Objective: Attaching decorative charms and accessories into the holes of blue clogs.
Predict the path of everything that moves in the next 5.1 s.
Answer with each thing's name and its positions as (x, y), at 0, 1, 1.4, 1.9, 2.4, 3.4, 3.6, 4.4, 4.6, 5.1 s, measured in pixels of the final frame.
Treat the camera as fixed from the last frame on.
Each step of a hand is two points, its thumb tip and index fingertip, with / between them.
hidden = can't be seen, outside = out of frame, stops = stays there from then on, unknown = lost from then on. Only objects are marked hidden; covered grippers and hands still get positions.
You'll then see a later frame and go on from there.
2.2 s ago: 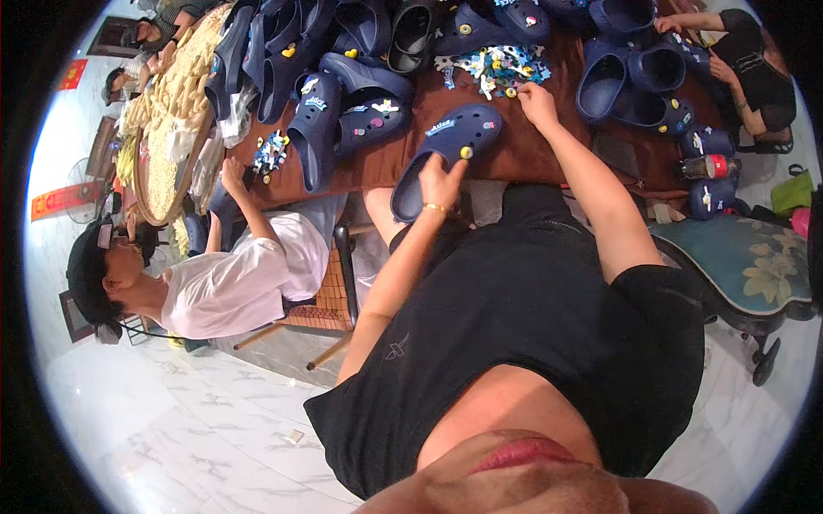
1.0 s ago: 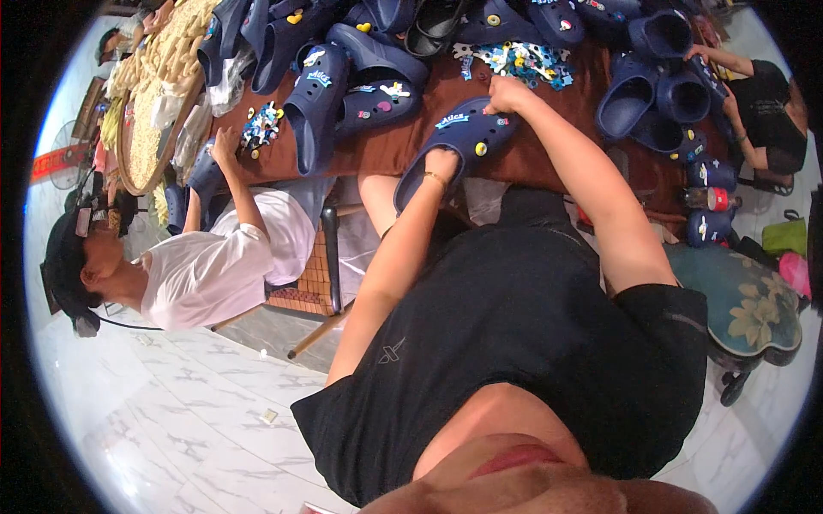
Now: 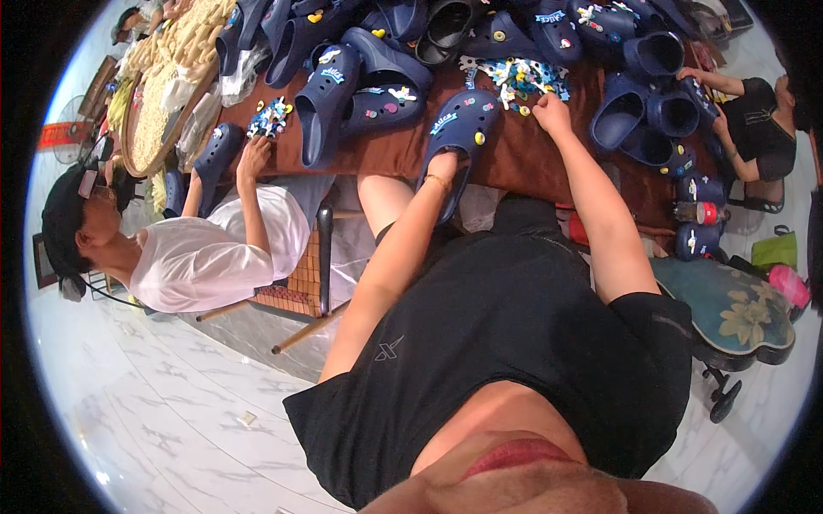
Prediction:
navy clog with lettering and yellow round charm: (459, 139) (458, 137) (480, 120) (521, 93) hidden hidden hidden hidden hidden hidden
navy clog with white character charm: (327, 103) (327, 103) (327, 103) (327, 103) (327, 103) (451, 138) (476, 152) (464, 137) (454, 145) (461, 138)
white character charm: (329, 55) (329, 55) (329, 55) (329, 55) (329, 55) (493, 102) (515, 131) (504, 114) hidden hidden
blue lettering charm: (332, 75) (332, 75) (332, 75) (332, 75) (332, 75) (485, 135) (503, 159) (490, 143) (498, 149) (494, 143)
left hand: (469, 164)/(463, 159) (471, 168)/(463, 160) (476, 128)/(483, 128) (532, 138)/(534, 125) (445, 129)/(432, 108) (463, 167)/(446, 165) (484, 188)/(469, 174) (480, 160)/(467, 145) stops
right hand: (534, 108)/(538, 106) (491, 122)/(482, 114) (480, 199)/(486, 169) (496, 174)/(517, 144) (595, 35)/(592, 35) (533, 129)/(529, 127) (538, 129)/(536, 122) (499, 124)/(500, 115) (478, 125)/(467, 111) (498, 133)/(504, 126)

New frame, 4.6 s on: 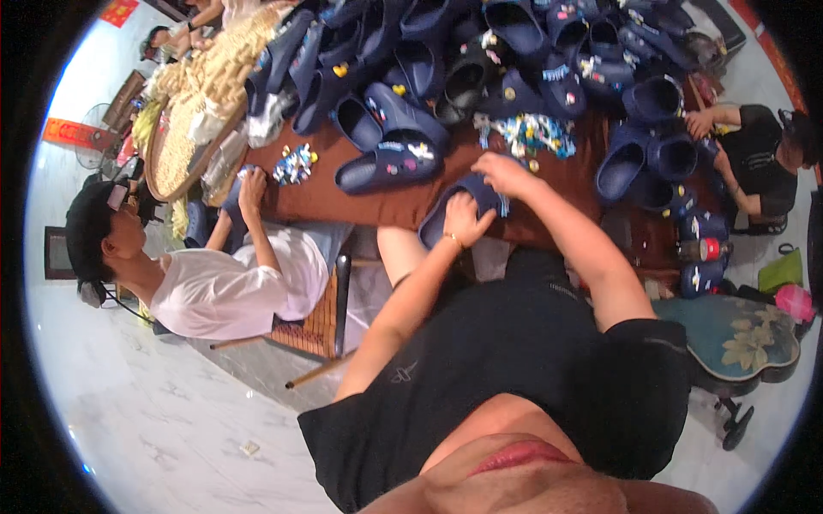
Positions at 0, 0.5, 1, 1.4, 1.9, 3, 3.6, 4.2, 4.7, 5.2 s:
white character charm: hidden hidden hidden hidden hidden hidden (513, 153) (496, 162) stops
blue lettering charm: (504, 206) (500, 200) (498, 200) (502, 200) (518, 211) (535, 163) hidden hidden hidden hidden
right hand: (485, 183)/(475, 169) (503, 189)/(509, 183) (500, 210)/(501, 195) (503, 210)/(506, 200) (513, 211)/(521, 209) (543, 164)/(538, 153) (515, 157)/(512, 162) (505, 171)/(505, 170) (504, 160)/(505, 161) (514, 159)/(516, 156)

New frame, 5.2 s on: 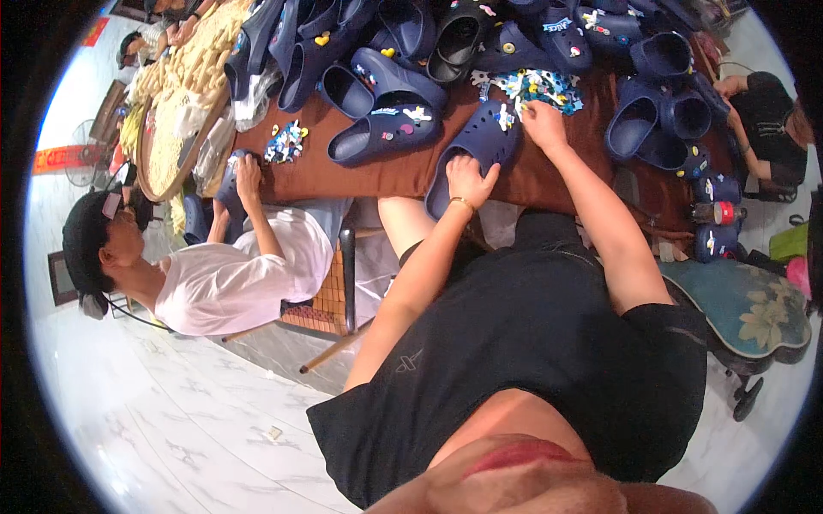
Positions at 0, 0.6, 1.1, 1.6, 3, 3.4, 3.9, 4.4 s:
navy clog with white character charm: (477, 148) (459, 163) (467, 166) (466, 156) (465, 163) (474, 152) stops
right hand: (524, 113)/(526, 110) (482, 135)/(474, 123) (478, 129)/(471, 124) (477, 122)/(482, 120) (480, 126)/(480, 118) (532, 110)/(535, 104) (531, 127)/(539, 122) (529, 125)/(538, 125)

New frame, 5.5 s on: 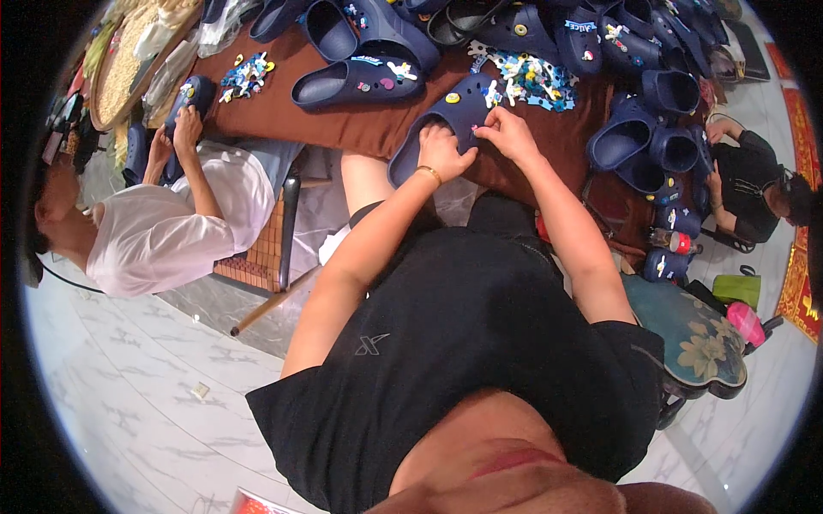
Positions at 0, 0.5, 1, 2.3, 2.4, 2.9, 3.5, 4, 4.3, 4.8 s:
navy clog with white character charm: (447, 125) (458, 117) (579, 52) (623, 38) stops
navy clog with lettering, white and pink charms: (358, 82) (358, 82) (358, 82) (440, 130) (443, 129) (432, 119) (428, 118) (433, 126) stops
white character charm: (491, 94) (495, 88) (622, 20) hidden hidden hidden hidden hidden hidden hidden
small yellow charm: (451, 98) (454, 93) (577, 13) hidden hidden hidden hidden hidden hidden hidden
left hand: (475, 154)/(455, 144) (479, 143)/(456, 136) (533, 159)/(537, 121) (456, 143)/(437, 134) (458, 135)/(439, 135) (415, 104)/(438, 106) (440, 118)/(450, 115) (453, 164)/(456, 148) (523, 460)/(544, 451) (521, 473)/(572, 464)
right hand: (478, 134)/(490, 128) (482, 161)/(486, 159) (547, 102)/(549, 94) (511, 127)/(506, 123) (503, 126)/(499, 117) (510, 96)/(516, 83) (466, 115)/(460, 101) (491, 128)/(492, 118) (491, 125)/(490, 119) (493, 121)/(491, 116)

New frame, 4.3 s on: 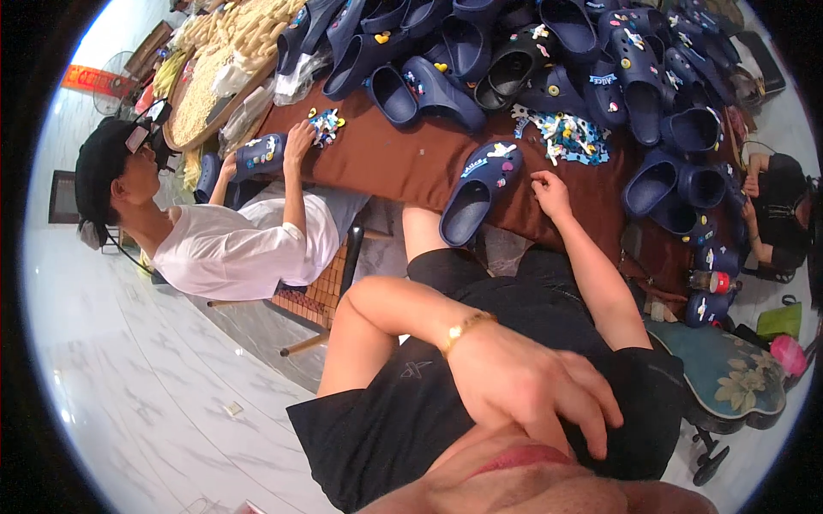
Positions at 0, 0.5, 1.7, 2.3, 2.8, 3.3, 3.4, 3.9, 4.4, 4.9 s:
navy clog with lettering, white and pink charms: (480, 190) (480, 190) (480, 190) (480, 190) (480, 190) (478, 187) (477, 187) (628, 80) hidden hidden
black clog with charms: (513, 69) (513, 69) (513, 69) (513, 69) (513, 69) (513, 69) (513, 69) (513, 69) (513, 69) (517, 136)
left hand: (533, 456)/(558, 459) (533, 480)/(588, 477) (387, 454)/(413, 463) (519, 426)/(543, 410) (536, 424)/(571, 416) (389, 182)/(394, 159) (442, 190)/(449, 172) (450, 229)/(451, 214) (467, 269)/(468, 252) (453, 245)/(451, 229)
right hand: (535, 184)/(534, 178) (537, 179)/(536, 175) (540, 178)/(538, 175) (535, 181)/(532, 178) (535, 178)/(536, 174) (479, 204)/(499, 221) (481, 205)/(493, 221) (646, 97)/(640, 110) (506, 77)/(520, 99) (538, 157)/(547, 164)

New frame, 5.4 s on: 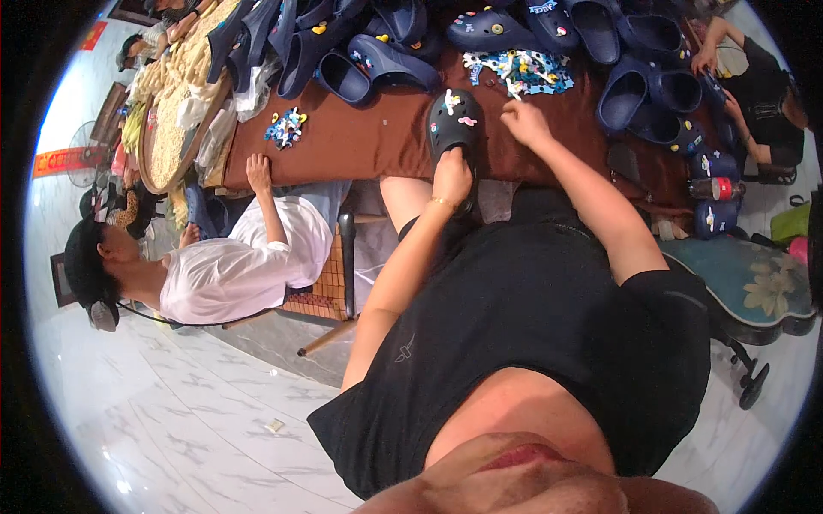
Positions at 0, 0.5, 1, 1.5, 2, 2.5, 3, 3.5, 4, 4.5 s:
black clog with charms: (455, 131) (450, 131) (450, 137) (448, 138) (455, 129) (547, 47) outside hidden hidden hidden
navy clog with small colorful charms: (393, 64) (393, 64) (393, 64) (393, 64) (393, 64) (393, 64) (393, 64) (390, 77) (444, 141) (454, 140)
left hand: (462, 162)/(461, 158) (457, 163)/(457, 163) (460, 164)/(460, 165) (460, 166)/(459, 165) (461, 160)/(459, 156) (525, 151)/(534, 118) (410, 99)/(407, 94) (371, 74)/(376, 75) (441, 159)/(440, 158) (442, 142)/(447, 142)
right hand: (505, 116)/(507, 110) (488, 88)/(492, 84) (461, 100)/(453, 92) (455, 104)/(457, 96) (489, 173)/(489, 164) (539, 95)/(549, 77) (540, 102)/(536, 100) (519, 131)/(520, 126) (485, 98)/(486, 90) (483, 98)/(488, 96)

